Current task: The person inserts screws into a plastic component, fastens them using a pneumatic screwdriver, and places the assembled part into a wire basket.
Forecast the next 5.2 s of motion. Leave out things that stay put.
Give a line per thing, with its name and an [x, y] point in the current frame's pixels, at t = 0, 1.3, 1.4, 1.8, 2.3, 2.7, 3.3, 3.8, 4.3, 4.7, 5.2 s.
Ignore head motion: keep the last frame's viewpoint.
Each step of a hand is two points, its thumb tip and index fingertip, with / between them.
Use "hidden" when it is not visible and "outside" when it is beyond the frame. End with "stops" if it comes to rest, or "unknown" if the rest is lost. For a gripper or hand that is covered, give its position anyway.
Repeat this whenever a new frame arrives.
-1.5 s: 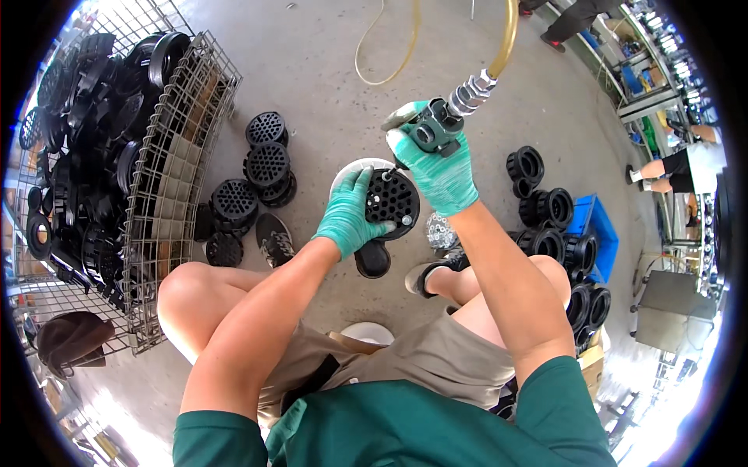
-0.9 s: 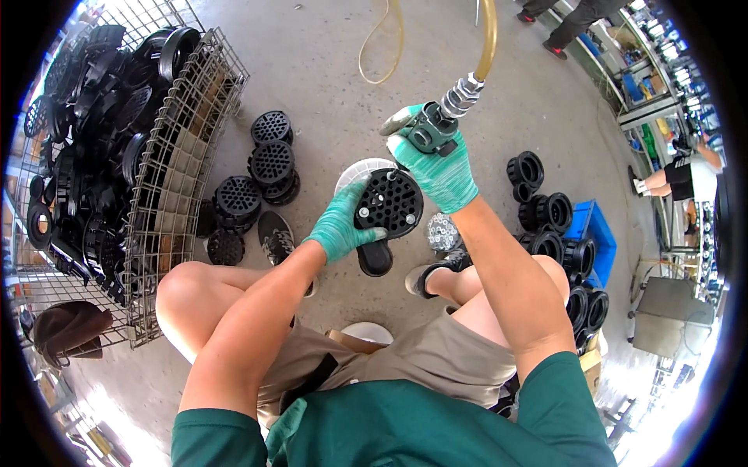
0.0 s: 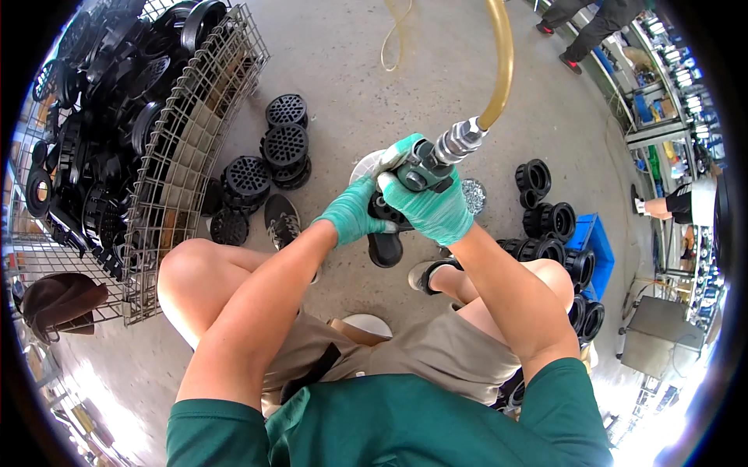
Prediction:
pneumatic screwdriver with air hose: [421, 168] [416, 167] [412, 168] [432, 158] [492, 175] [475, 185] [488, 137] [476, 138] [465, 125] [461, 165] [436, 167]
black pump housing with screwed-on strainer: [387, 210] [385, 211] [386, 212] [394, 207] [398, 197] [399, 197] [402, 196] [405, 197] [404, 197] [401, 197] [397, 199]
left hand: [396, 230]/[395, 175] [389, 201]/[387, 183] [383, 202]/[383, 190] [381, 208]/[381, 191] [376, 204]/[375, 189] [376, 204]/[376, 188] [383, 208]/[377, 190] [386, 210]/[378, 190] [388, 209]/[379, 189] [398, 218]/[382, 186] [396, 217]/[383, 186]
right hand: [382, 181]/[383, 162] [374, 184]/[374, 163] [374, 187]/[373, 165] [392, 176]/[393, 151] [453, 180]/[460, 157] [437, 193]/[442, 176] [453, 126]/[464, 112] [438, 131]/[447, 119] [429, 128]/[436, 111] [420, 161]/[428, 142] [393, 169]/[401, 150]

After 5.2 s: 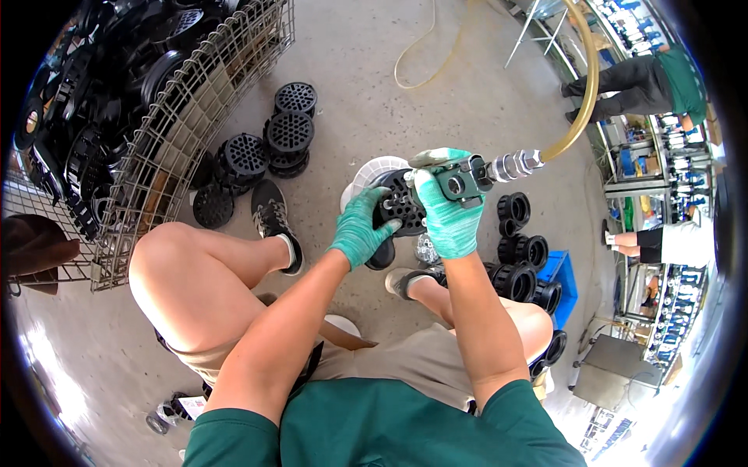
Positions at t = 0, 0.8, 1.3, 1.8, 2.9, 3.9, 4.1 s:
pneumatic screwdriver with air hose: [460, 180] [453, 185] [451, 186] [451, 186] [479, 183] [515, 222] [515, 222]
left hand: [393, 222]/[386, 190] [397, 226]/[387, 194] [397, 225]/[387, 195] [396, 226]/[386, 196] [387, 210]/[383, 193] [417, 227]/[425, 217] [414, 225]/[422, 215]
right hand: [420, 173]/[431, 158] [411, 180]/[424, 167] [410, 181]/[422, 166] [410, 181]/[420, 165] [429, 175]/[442, 154] [484, 208]/[497, 194] [493, 207]/[503, 194]

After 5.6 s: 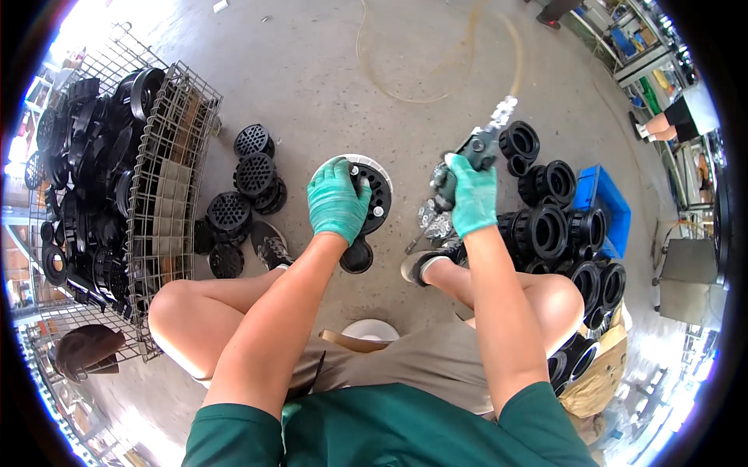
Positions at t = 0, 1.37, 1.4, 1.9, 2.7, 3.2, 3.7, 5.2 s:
pneumatic screwdriver with air hose: [470, 161] [401, 231] stops
black pump housing with screwed-on strainer: [362, 202] [363, 202] [363, 203] [367, 210] [390, 219] [512, 142] [528, 139] [527, 134]
left hand: [363, 178]/[350, 162] [374, 233]/[375, 165] [372, 231]/[374, 164] [378, 236]/[339, 148] [376, 249]/[346, 184] [342, 203]/[343, 150] [290, 186]/[302, 146] [186, 114]/[177, 88]
right hand: [449, 156]/[455, 154] [401, 222]/[403, 213] [401, 217]/[404, 206] [406, 205]/[397, 186] [434, 196]/[402, 173] [516, 148]/[515, 133] [526, 131]/[539, 125] [464, 192]/[462, 178]

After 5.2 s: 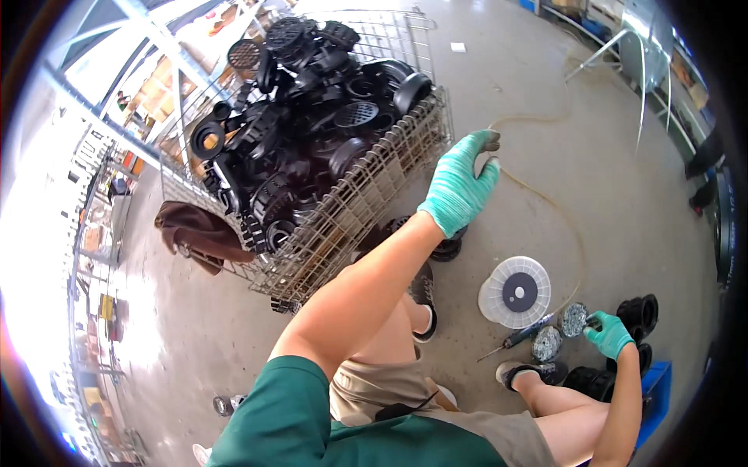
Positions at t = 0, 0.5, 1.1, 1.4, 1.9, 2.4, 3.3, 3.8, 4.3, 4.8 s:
black pump housing with side spout: hidden [227, 183] [227, 183] [227, 183] [227, 183] [227, 183] [231, 173] [221, 116] [520, 256] [513, 291]
left hand: [491, 161]/[494, 135] [375, 171]/[372, 153] [337, 208]/[326, 192] [334, 207]/[323, 192] [336, 209]/[325, 193] [288, 159]/[281, 158] [238, 181]/[219, 172] [235, 111]/[222, 106] [502, 300]/[530, 306] [488, 325]/[505, 335]
right hand: [587, 333]/[590, 322] [588, 308]/[590, 299] [596, 312]/[597, 305] [597, 312]/[599, 305] [596, 311]/[597, 305] [596, 316]/[597, 310] [595, 330]/[598, 324] [594, 307]/[599, 298] [575, 270]/[558, 284] [532, 295]/[531, 298]

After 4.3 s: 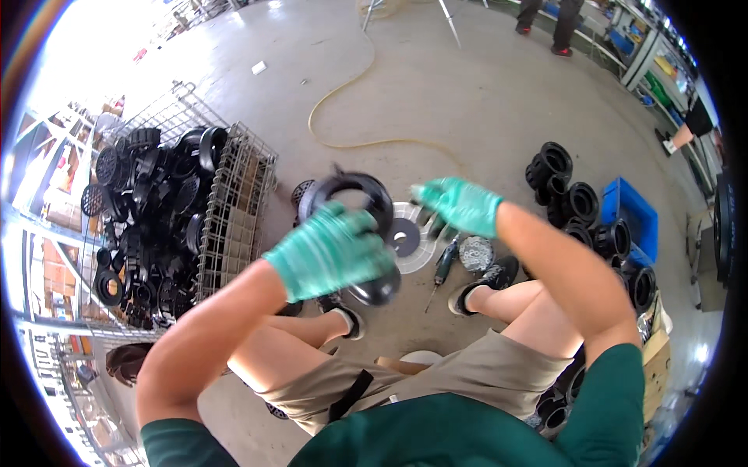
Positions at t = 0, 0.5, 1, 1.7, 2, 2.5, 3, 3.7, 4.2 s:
black pump housing with side spout: [348, 219] [400, 240] [398, 239] [399, 242] [399, 243] [405, 248] [405, 256] stops
black perforated strainer cover: [284, 298] [284, 298] [284, 298] [284, 298] [284, 298] [284, 298] [284, 298] [283, 293] [277, 312]
left hand: [358, 266]/[386, 254] [395, 283]/[417, 281] [386, 281]/[398, 276] [402, 264]/[368, 238] [396, 260]/[364, 242] [389, 253]/[365, 235] [234, 309]/[230, 296] [309, 294]/[276, 285] [287, 306]/[277, 301]
right hand: [416, 191]/[419, 212] [420, 232]/[426, 232] [420, 236]/[430, 225] [419, 239]/[427, 232] [419, 243]/[426, 230] [425, 242]/[428, 232] [473, 214]/[470, 206] [522, 207]/[516, 197] [494, 215]/[490, 204]

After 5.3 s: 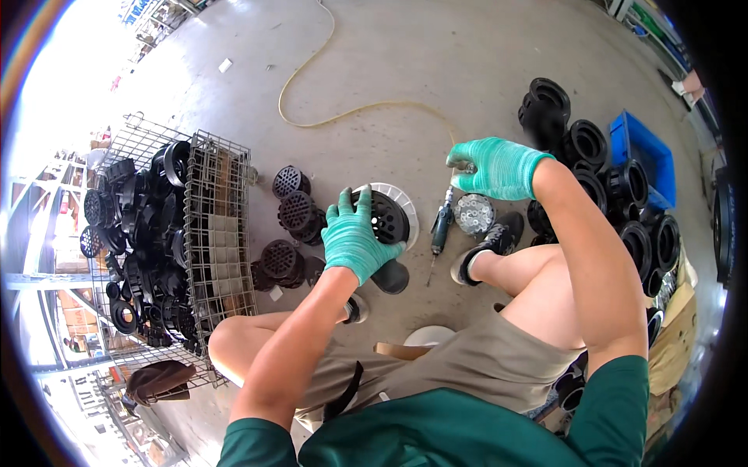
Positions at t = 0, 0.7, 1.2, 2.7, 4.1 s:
left hand: [395, 249]/[362, 188] [380, 262]/[388, 195] [371, 262]/[400, 202] [363, 270]/[351, 209] [366, 262]/[349, 203]
right hand: [459, 181]/[456, 162] [447, 183]/[445, 164] [445, 183]/[445, 164] [434, 196]/[433, 177] [435, 196]/[434, 176]

